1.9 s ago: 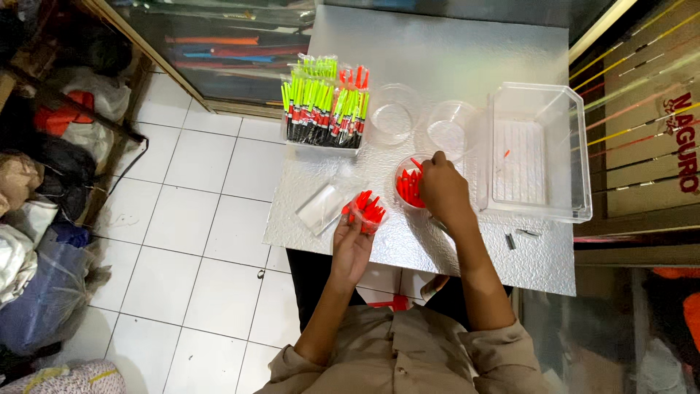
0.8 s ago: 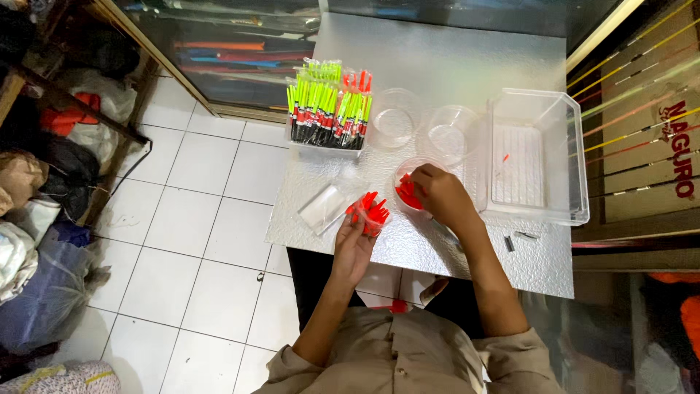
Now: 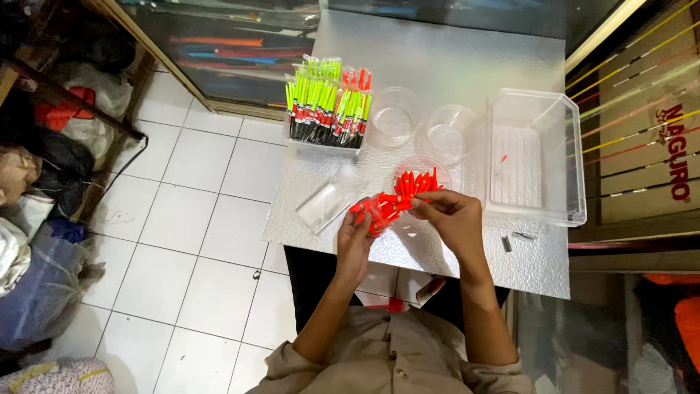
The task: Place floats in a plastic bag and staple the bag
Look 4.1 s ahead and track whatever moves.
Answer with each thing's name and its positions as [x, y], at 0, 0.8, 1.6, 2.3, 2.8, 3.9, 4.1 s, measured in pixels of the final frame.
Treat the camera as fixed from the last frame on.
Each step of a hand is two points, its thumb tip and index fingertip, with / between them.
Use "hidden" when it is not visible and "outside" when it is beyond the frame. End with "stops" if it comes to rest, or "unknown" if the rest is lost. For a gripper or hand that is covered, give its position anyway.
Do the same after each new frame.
left hand: [369, 213]/[365, 200] [370, 214]/[370, 201] [374, 218]/[375, 203] [370, 213]/[367, 200] [389, 225]/[378, 204] [396, 230]/[386, 205] [394, 230]/[384, 204]
right hand: [408, 205]/[415, 194] [400, 209]/[403, 200] [398, 205]/[394, 188] [382, 231]/[386, 190] [395, 222]/[400, 209] [416, 199]/[403, 192] [418, 200]/[405, 192]

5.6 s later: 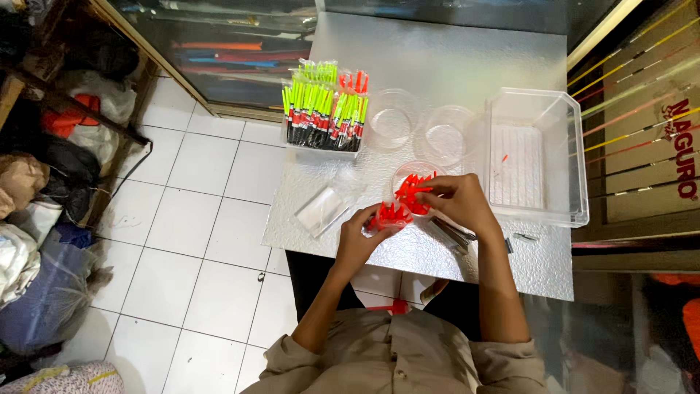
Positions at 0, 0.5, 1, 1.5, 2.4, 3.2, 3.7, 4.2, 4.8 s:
bunch of red floats: [411, 196] [415, 205] [402, 209] [395, 210] [383, 210] hidden hidden hidden hidden
left hand: [398, 231]/[385, 205] [398, 231]/[389, 206] [391, 229]/[388, 207] [393, 220]/[389, 202] [391, 218]/[387, 202] [395, 219]/[390, 201] [397, 220]/[394, 199] [391, 227]/[396, 198] [395, 220]/[391, 199]
right hand: [421, 198]/[417, 188] [433, 209]/[427, 200] [423, 210]/[412, 205] [413, 209]/[402, 202] [395, 217]/[389, 210] [411, 202]/[422, 187] [404, 210]/[410, 195] [396, 216]/[398, 212] [409, 222]/[407, 209]

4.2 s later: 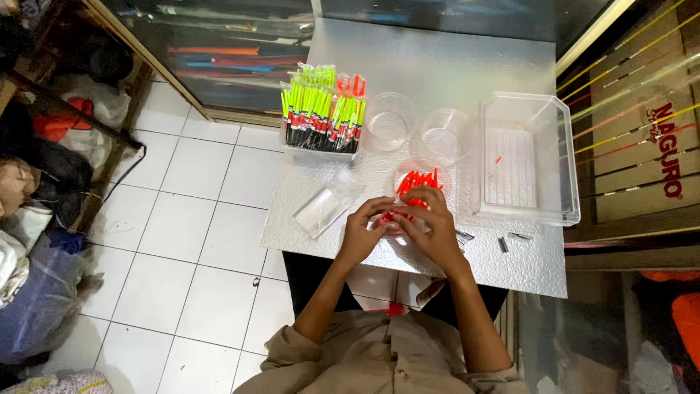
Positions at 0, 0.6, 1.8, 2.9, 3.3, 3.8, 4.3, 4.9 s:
single red float: hidden hidden hidden hidden hidden [429, 179] [433, 169] [411, 196]
left hand: [387, 226]/[393, 198] [392, 220]/[387, 199] [388, 212]/[384, 200] [384, 218]/[391, 218] [386, 226]/[401, 201] [382, 227]/[397, 202] [385, 222]/[398, 198] [387, 220]/[401, 194]
right hand: [393, 215]/[395, 211] [405, 222]/[403, 208] [408, 214]/[412, 189] [415, 219]/[410, 221] [433, 214]/[433, 205] [433, 189]/[435, 180] [433, 174]/[438, 157] [409, 199]/[414, 187]

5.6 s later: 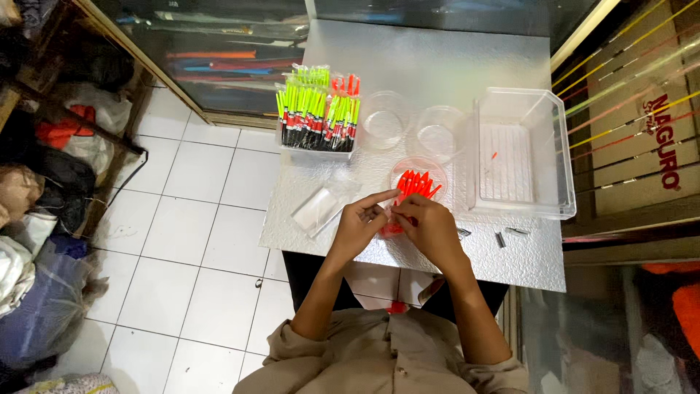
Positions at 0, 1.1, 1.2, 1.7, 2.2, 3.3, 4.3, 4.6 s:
bunch of red floats: hidden hidden hidden [414, 189] [411, 190] [394, 211] hidden hidden
left hand: [387, 217]/[396, 189] [389, 236]/[380, 212] [388, 235]/[380, 212] [388, 233]/[381, 211] [392, 231]/[382, 205] [381, 220]/[384, 212] [391, 234]/[383, 210] [387, 239]/[379, 215]
right hand: [396, 217]/[393, 213] [436, 190]/[431, 183] [436, 190]/[426, 185] [423, 198]/[415, 189] [418, 191]/[408, 176] [401, 208]/[396, 206] [410, 210]/[405, 207] [426, 199]/[417, 192]

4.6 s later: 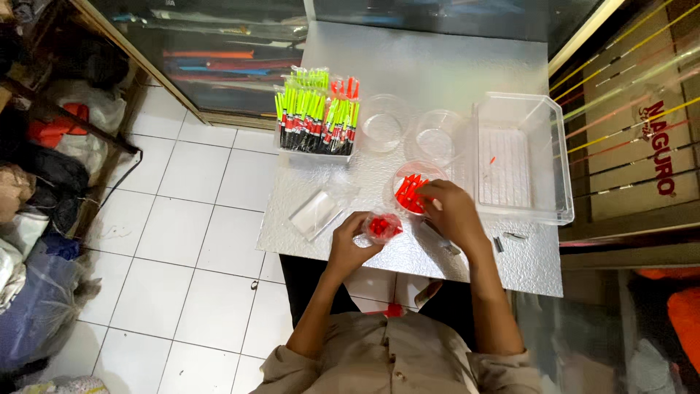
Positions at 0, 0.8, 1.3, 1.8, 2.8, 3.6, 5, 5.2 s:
clear plastic bag of red floats: [383, 228] [384, 221] [384, 219] [382, 219] [389, 221] [393, 218] [386, 215] [384, 219]
bunch of red floats: hidden [412, 193] [393, 213] [388, 211] hidden hidden hidden hidden
left hand: [385, 243]/[377, 219] [383, 235]/[379, 214] [386, 234]/[379, 213] [389, 233]/[380, 214] [390, 233]/[386, 211] [390, 225]/[389, 211] [388, 236]/[381, 207] [389, 236]/[384, 209]
right hand: [424, 203]/[415, 196] [404, 183]/[403, 178] [398, 213]/[406, 211] [397, 214]/[393, 214] [411, 226]/[412, 227] [391, 238]/[404, 205] [391, 234]/[397, 206] [397, 232]/[400, 211]

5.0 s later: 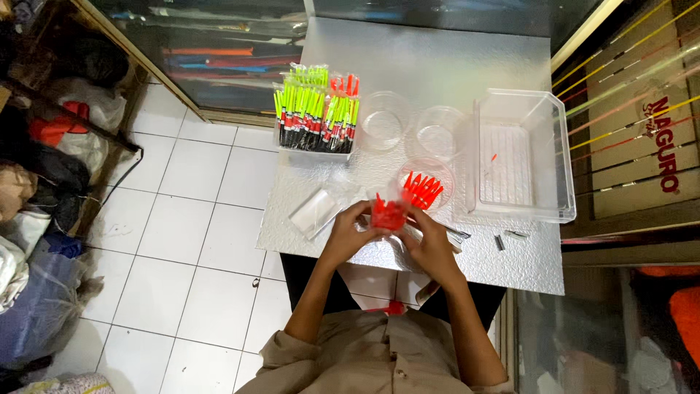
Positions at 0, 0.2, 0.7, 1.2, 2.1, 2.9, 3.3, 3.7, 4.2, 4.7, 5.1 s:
clear plastic bag of red floats: [387, 214] [386, 218] [383, 221] [392, 220] [391, 222] [391, 220] [387, 222] [386, 223] [389, 223] [389, 233] [384, 231]
bunch of red floats: hidden hidden [427, 191] [424, 197] [418, 195] [407, 209] [389, 219] hidden hidden hidden hidden
left hand: [389, 235]/[382, 206] [391, 235]/[386, 208] [390, 240]/[386, 213] [397, 236]/[396, 210] [398, 239]/[396, 213] [395, 237]/[392, 212] [397, 237]/[391, 214] [394, 235]/[392, 212] [394, 232]/[390, 211] [397, 233]/[398, 215] [391, 234]/[395, 220]
right hand: [393, 233]/[398, 205] [398, 232]/[401, 210] [429, 213]/[423, 201] [441, 207]/[438, 198] [419, 208]/[425, 202] [414, 209]/[407, 205] [400, 212]/[399, 209] [399, 215]/[397, 213] [396, 211]/[400, 210] [407, 217]/[402, 209] [405, 203]/[402, 201]

